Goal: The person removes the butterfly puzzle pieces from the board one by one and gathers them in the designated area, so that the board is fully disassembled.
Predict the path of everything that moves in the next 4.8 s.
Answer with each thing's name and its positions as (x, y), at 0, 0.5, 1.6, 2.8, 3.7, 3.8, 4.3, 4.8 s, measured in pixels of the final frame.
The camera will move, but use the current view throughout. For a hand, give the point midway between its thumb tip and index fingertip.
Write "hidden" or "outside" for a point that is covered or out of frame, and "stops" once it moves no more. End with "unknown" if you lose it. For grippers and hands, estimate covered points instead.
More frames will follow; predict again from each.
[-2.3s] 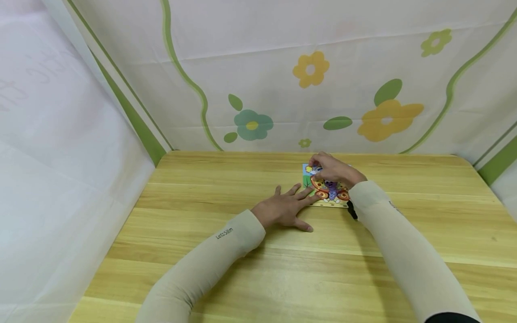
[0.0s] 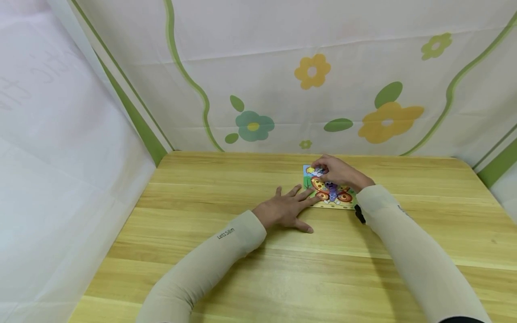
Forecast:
sun puzzle piece: (316, 172) (316, 172) (353, 166) (366, 171) stops
right hand: (316, 173) (316, 172) (354, 166) (369, 171) (371, 171) (371, 171) (371, 170) (356, 167)

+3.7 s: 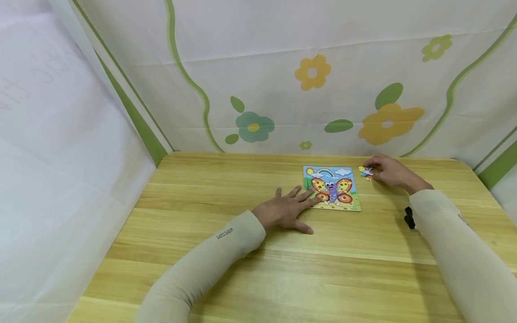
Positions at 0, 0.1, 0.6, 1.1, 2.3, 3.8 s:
right hand: (371, 172) (371, 172) (371, 172) (356, 168) (326, 175) (324, 178)

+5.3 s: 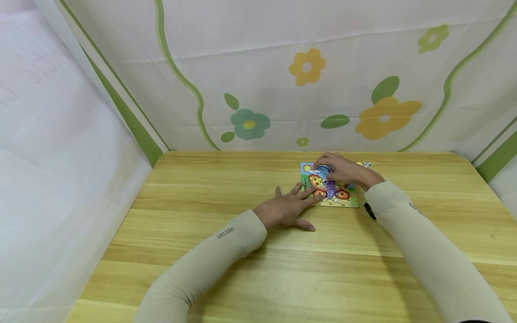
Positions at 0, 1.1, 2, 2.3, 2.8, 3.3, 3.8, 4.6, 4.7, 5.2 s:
rainbow puzzle piece: (324, 170) (326, 170) (326, 170) (326, 170) (327, 169) (344, 163) (367, 161) (385, 166) stops
right hand: (321, 173) (322, 173) (324, 174) (324, 173) (326, 172) (344, 165) (365, 163) (386, 168) stops

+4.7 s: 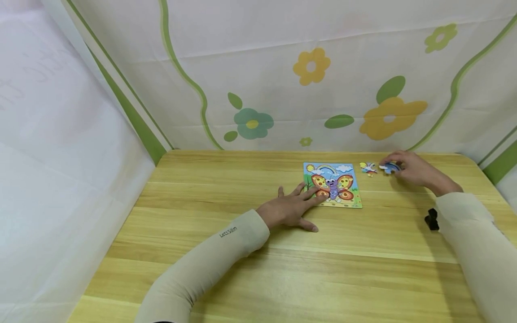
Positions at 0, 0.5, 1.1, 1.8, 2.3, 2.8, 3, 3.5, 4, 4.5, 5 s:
right hand: (391, 169) (393, 170) (398, 168) (400, 168) (400, 169) (393, 166) (380, 165) (350, 172) (343, 176) stops

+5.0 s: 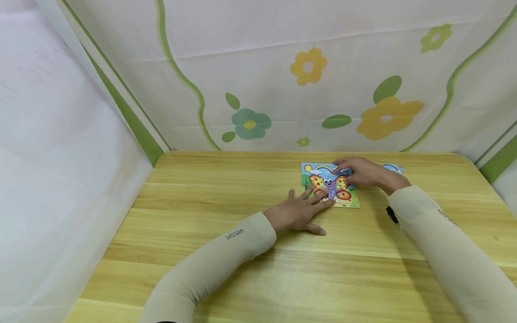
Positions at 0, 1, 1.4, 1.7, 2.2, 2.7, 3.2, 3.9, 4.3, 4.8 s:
cloud and wing puzzle piece: (343, 172) (344, 172) (344, 172) (343, 172) (344, 171) (345, 172) (366, 162) (408, 165) (418, 168) (416, 168)
right hand: (340, 179) (341, 178) (341, 179) (341, 179) (340, 177) (341, 176) (364, 162) (410, 163) (425, 167) (421, 166)

